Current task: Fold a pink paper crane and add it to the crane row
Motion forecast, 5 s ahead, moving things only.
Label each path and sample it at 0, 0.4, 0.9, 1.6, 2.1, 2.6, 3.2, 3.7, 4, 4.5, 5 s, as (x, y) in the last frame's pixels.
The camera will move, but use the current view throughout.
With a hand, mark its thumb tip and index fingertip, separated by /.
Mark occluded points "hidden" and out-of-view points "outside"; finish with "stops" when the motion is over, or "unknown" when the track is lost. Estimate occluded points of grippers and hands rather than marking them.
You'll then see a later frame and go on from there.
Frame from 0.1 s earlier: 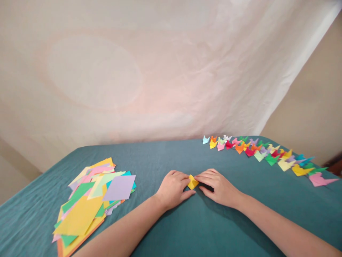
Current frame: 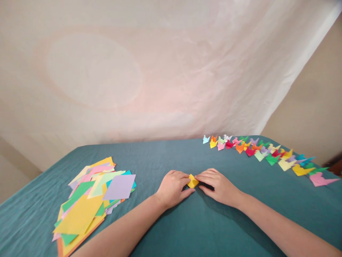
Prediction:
left hand: (195, 191)/(193, 184) (192, 188)/(197, 185) (189, 187)/(195, 185) (186, 187)/(190, 186) (188, 187)/(189, 188) (189, 192)/(190, 189) (190, 193)/(190, 189) (190, 193)/(190, 190) (191, 193)/(191, 189) (191, 195)/(191, 190) (193, 196)/(192, 190)
right hand: (201, 186)/(194, 181) (200, 186)/(194, 183) (198, 189)/(193, 185) (197, 187)/(193, 187) (199, 187)/(194, 187) (198, 188)/(194, 186) (199, 184)/(189, 179) (204, 187)/(189, 183) (210, 189)/(191, 186) (212, 188)/(194, 189) (211, 193)/(195, 194)

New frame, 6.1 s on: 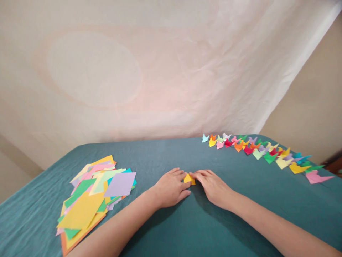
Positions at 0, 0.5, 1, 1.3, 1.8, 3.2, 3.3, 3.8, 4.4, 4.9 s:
left hand: (191, 193)/(193, 185) (185, 199)/(190, 184) (184, 196)/(189, 189) (184, 195)/(189, 191) (183, 188)/(187, 183) (184, 191)/(189, 188) (184, 192)/(189, 188) (185, 193)/(190, 188) (188, 198)/(190, 189) (189, 200)/(191, 188)
right hand: (203, 184)/(190, 176) (203, 184)/(189, 177) (197, 185)/(190, 181) (196, 186)/(191, 182) (196, 184)/(190, 182) (198, 185)/(194, 188) (197, 185)/(193, 186) (196, 181)/(195, 184) stops

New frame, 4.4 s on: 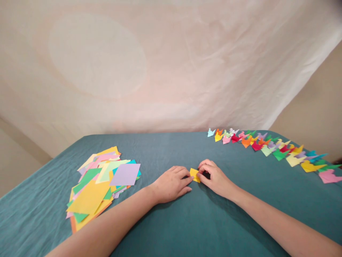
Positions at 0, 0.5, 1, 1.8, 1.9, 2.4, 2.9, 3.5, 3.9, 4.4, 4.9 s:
right hand: (200, 174)/(200, 177) (200, 175)/(200, 176) (201, 175)/(200, 177) (201, 174)/(197, 170) (203, 173)/(197, 170) (204, 179)/(195, 179) (204, 181)/(197, 180) stops

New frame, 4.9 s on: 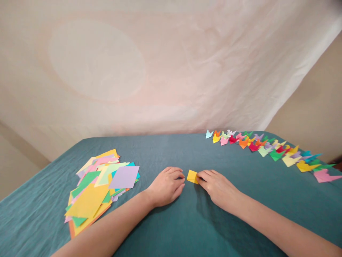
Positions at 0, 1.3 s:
left hand: (185, 186)/(188, 184) (184, 183)/(193, 173)

